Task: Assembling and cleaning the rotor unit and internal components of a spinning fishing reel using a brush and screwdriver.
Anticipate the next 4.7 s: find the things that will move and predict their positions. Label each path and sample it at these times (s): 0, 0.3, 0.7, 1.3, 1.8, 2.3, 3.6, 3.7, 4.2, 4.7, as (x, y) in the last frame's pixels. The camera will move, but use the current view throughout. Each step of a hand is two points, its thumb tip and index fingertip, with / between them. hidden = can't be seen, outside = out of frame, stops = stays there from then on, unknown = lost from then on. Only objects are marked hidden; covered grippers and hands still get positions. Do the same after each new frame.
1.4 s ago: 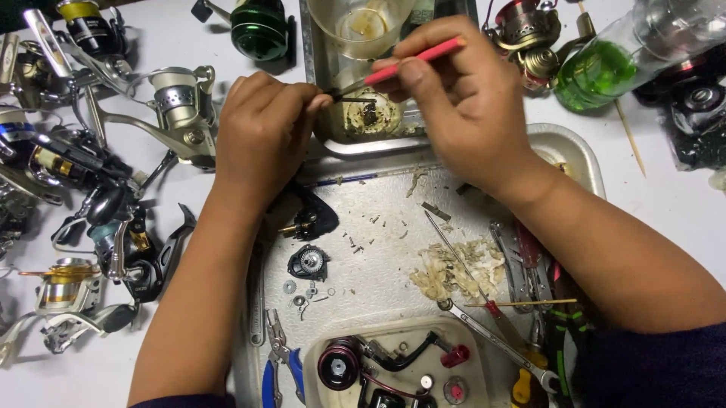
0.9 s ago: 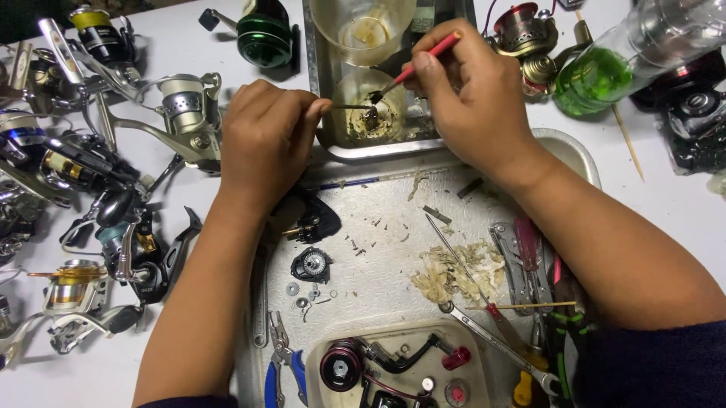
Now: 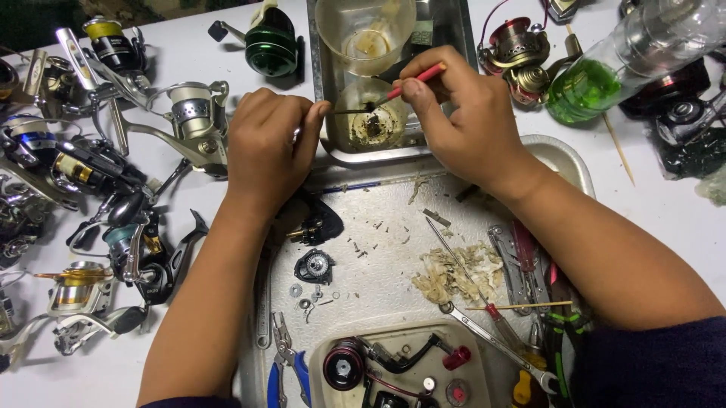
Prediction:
red-handled paintbrush: (406, 87) (410, 86) (460, 17) (453, 113) (446, 126) (446, 126) (446, 126) (446, 126) hidden hidden
thin metal reel shaft: (337, 111) (336, 108) (313, 91) (314, 90) (332, 103) (332, 104) (323, 98) (321, 100) hidden hidden
dirty crumpled tissue: (457, 274) (457, 274) (457, 274) (457, 274) (457, 274) (457, 274) (529, 225) (515, 195) (416, 232) (419, 213)
left hand: (323, 103)/(303, 125) (315, 100)/(299, 125) (284, 84)/(280, 117) (272, 76)/(286, 102) (316, 99)/(296, 113) (313, 103)/(295, 114) (292, 93)/(280, 113) (299, 96)/(287, 116) (354, 144)/(345, 158) (367, 154)/(355, 160)
right hand: (406, 83)/(404, 84) (410, 78)/(410, 81) (483, 14)/(483, 12) (476, 123)/(467, 102) (506, 106)/(509, 111) (497, 286)/(490, 261) (615, 154)/(610, 145) (590, 129)/(590, 116) (366, 162)/(361, 144) (387, 165)/(389, 152)

